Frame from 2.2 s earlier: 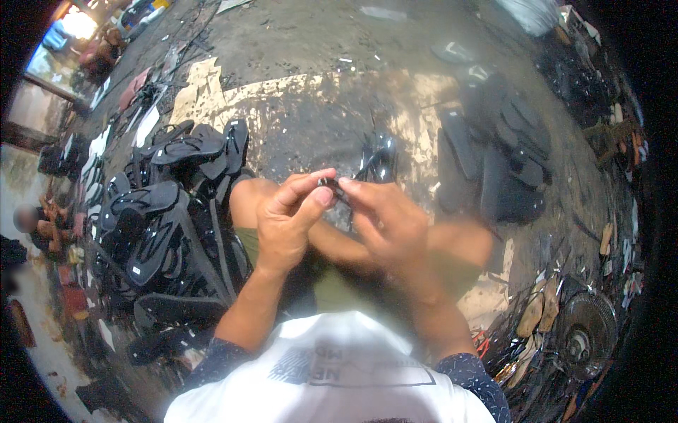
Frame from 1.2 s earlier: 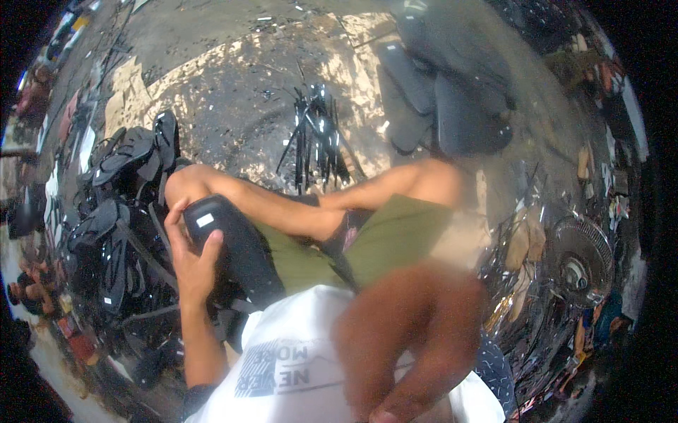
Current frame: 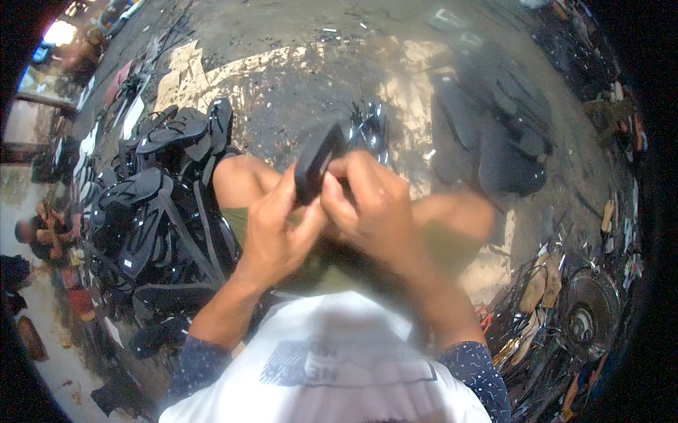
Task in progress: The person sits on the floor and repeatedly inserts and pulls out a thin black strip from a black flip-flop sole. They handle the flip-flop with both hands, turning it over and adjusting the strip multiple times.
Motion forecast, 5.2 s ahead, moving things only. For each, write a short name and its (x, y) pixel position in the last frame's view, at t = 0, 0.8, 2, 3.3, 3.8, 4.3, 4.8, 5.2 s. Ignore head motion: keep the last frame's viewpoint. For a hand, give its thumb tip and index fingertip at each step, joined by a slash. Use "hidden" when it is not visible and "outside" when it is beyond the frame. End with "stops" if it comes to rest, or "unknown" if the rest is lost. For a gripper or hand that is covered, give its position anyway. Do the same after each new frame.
black flip-flop sole with white label: (317, 169) (335, 152) (359, 141) (295, 150) (324, 165) (321, 159) (332, 160) (345, 161)
thin black flip-flop strap: (337, 188) (350, 159) (367, 119) (333, 193) (360, 202) (362, 193) (355, 178) (363, 181)
left hand: (319, 199)/(317, 171) (336, 180)/(327, 130) (294, 153)/(282, 131) (294, 126)/(290, 108) (330, 153)/(329, 147) (339, 179)/(330, 154) (343, 183)/(331, 151) (354, 182)/(344, 151)
right hand: (329, 182)/(342, 178) (349, 157)/(355, 148) (378, 147)/(360, 141) (414, 148)/(427, 143) (378, 145)/(378, 136) (354, 165)/(363, 159) (364, 166)/(370, 157) (365, 167)/(370, 158)

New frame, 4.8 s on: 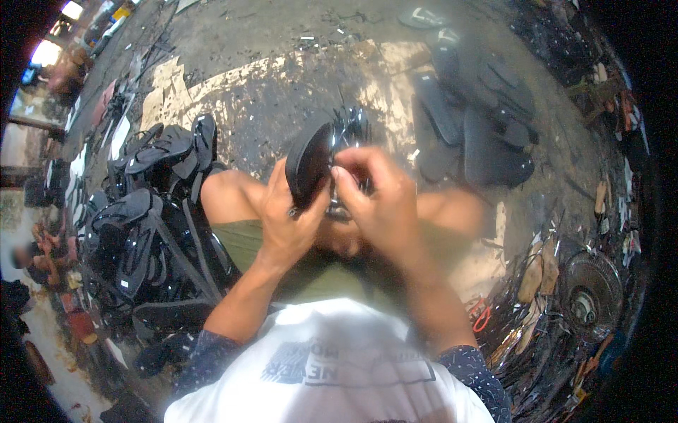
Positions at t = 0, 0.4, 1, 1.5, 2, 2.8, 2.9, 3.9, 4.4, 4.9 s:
black flip-flop sole with white label: (311, 169) (323, 169) (322, 170) (330, 176) (327, 187) (331, 173) (330, 172) (312, 170) (332, 219) (348, 185)
thin black flip-flop strap: (335, 185) (344, 186) (343, 190) (346, 201) (349, 199) (344, 197) (344, 196) (332, 171) (352, 218) (329, 167)
left hand: (324, 191)/(310, 160) (335, 188)/(322, 158) (333, 182)/(325, 162) (336, 192)/(325, 162) (328, 197)/(326, 177) (329, 205)/(327, 176) (329, 202)/(326, 172) (266, 184)/(281, 163) (280, 206)/(287, 186) (318, 209)/(326, 181)
right hand: (342, 172)/(347, 163) (343, 173)/(348, 164) (343, 172)/(348, 162) (344, 180)/(348, 170) (349, 177)/(347, 183) (334, 197)/(343, 190) (334, 199)/(342, 191) (370, 176)/(378, 159) (383, 177)/(385, 169) (355, 192)/(358, 169)

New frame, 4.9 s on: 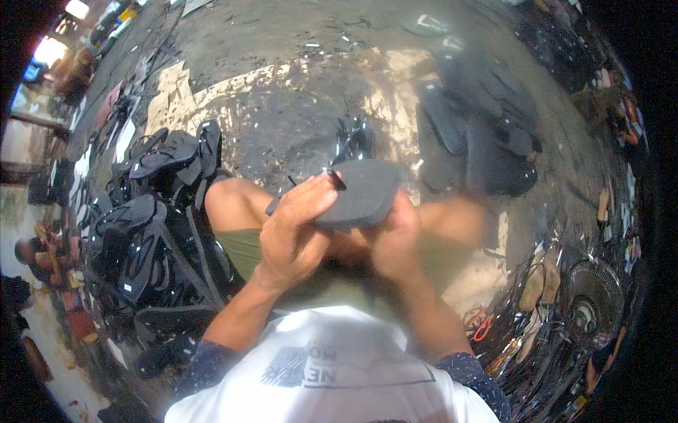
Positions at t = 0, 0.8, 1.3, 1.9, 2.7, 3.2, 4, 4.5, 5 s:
black flip-flop sole with white label: (442, 118) (436, 109) (387, 106) (269, 237) (258, 267) (258, 267) (263, 262) (274, 216) (290, 201)
thin black flip-flop strap: hidden hidden hidden hidden (285, 184) (286, 176) (288, 196) (289, 209) (320, 210)
left hand: (319, 219)/(328, 193) (79, 269)/(62, 246) (253, 183)/(242, 162) (239, 189)/(226, 166) (251, 183)/(253, 170) (279, 186)/(274, 159) (258, 242)/(239, 210) (278, 212)/(266, 189) (299, 222)/(285, 182)
right hand: (357, 203)/(359, 180) (434, 130)/(446, 120) (386, 138)/(393, 117) (288, 176)/(287, 167) (360, 140)/(362, 136) (305, 191)/(296, 170) (414, 398)/(387, 405) (298, 215)/(305, 208) (308, 204)/(318, 200)

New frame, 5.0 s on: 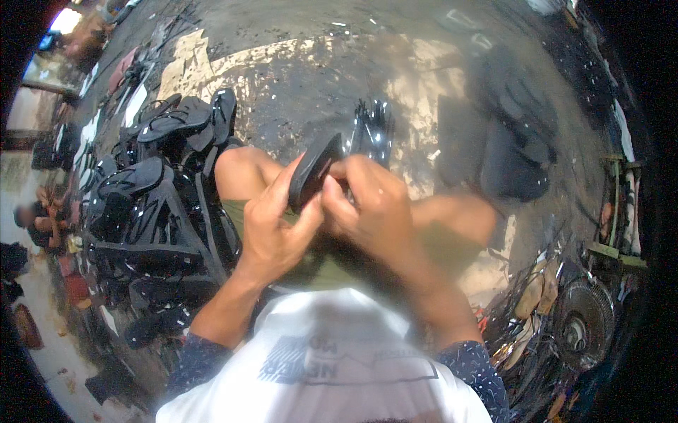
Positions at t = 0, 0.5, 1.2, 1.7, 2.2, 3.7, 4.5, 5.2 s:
black flip-flop sole with white label: (315, 174) (332, 166) (342, 158) (376, 163) (345, 184) (324, 159) (322, 158) (343, 153)
thin black flip-flop strap: (341, 188) (355, 164) (370, 139) (382, 200) (350, 240) (350, 196) (352, 197) (365, 186)
left hand: (316, 199)/(306, 156) (333, 196)/(328, 146) (300, 178)/(295, 159) (340, 207)/(347, 207) (317, 124)/(333, 116) (335, 170)/(330, 155) (342, 177)/(334, 153) (347, 182)/(346, 159)
right hand: (329, 181)/(340, 178) (347, 176)/(354, 169) (369, 151)/(352, 149) (381, 154)/(364, 154) (350, 180)/(332, 174) (354, 161)/(364, 155) (356, 167)/(364, 159) (351, 176)/(363, 174)

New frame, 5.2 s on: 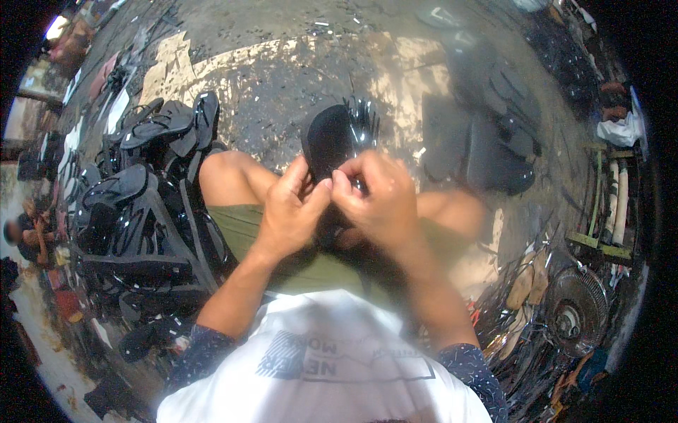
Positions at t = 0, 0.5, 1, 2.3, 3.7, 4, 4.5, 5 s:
black flip-flop sole with round sticker: (482, 153) (482, 153) (490, 147) (258, 245) (258, 245) (258, 245) (254, 238) (244, 247)
thin black flip-flop strap: hidden hidden hidden (255, 150) (292, 144) (296, 150) hidden hidden
left hand: (334, 181)/(332, 159) (322, 178)/(311, 143) unknown
right hand: (338, 176)/(350, 174) (333, 174)/(341, 167) (462, 153)/(482, 140) (352, 138)/(355, 137) (329, 163)/(309, 138) (327, 169)/(310, 148) (452, 316)/(456, 301) outside

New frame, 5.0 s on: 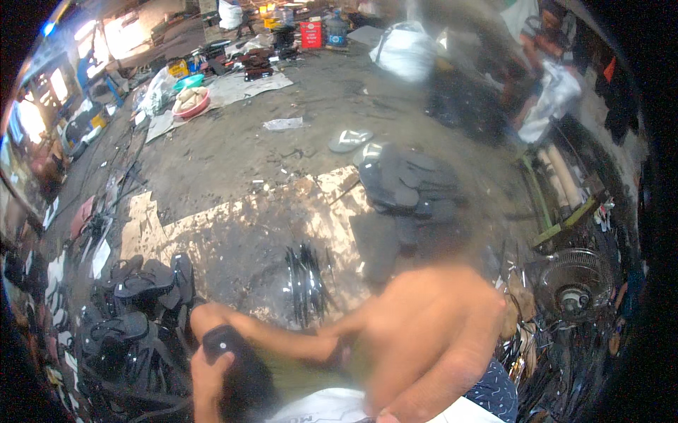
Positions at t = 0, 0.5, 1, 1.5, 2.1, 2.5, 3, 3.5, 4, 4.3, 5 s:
black flip-flop sole with round sticker: (239, 375) (254, 326) (249, 301) (262, 291) (274, 286) (277, 292) (273, 295) (299, 284) (269, 317) (236, 302) (261, 314)
thin black flip-flop strap: hidden hidden (259, 302) (280, 299) (290, 287) (295, 280) (302, 272) (316, 313) (300, 352) (260, 313) (287, 328)
left hand: (231, 357)/(222, 340) (235, 318)/(224, 302) (254, 306)/(246, 294) (271, 309)/(254, 282) (278, 306)/(262, 271) (270, 308)/(264, 281) (244, 306)/(239, 290) (296, 334)/(299, 326) (241, 287)/(256, 276) (215, 284)/(215, 272) (269, 309)/(267, 302)
right hand: outside/(386, 416) (317, 357)/(308, 342) (266, 306)/(270, 299) (272, 294)/(276, 287) (284, 287)/(287, 279) (289, 295)/(293, 288) (288, 293)/(277, 297) (307, 294)/(305, 297) (289, 311)/(279, 306) (313, 314)/(322, 304) (284, 300)/(288, 294)

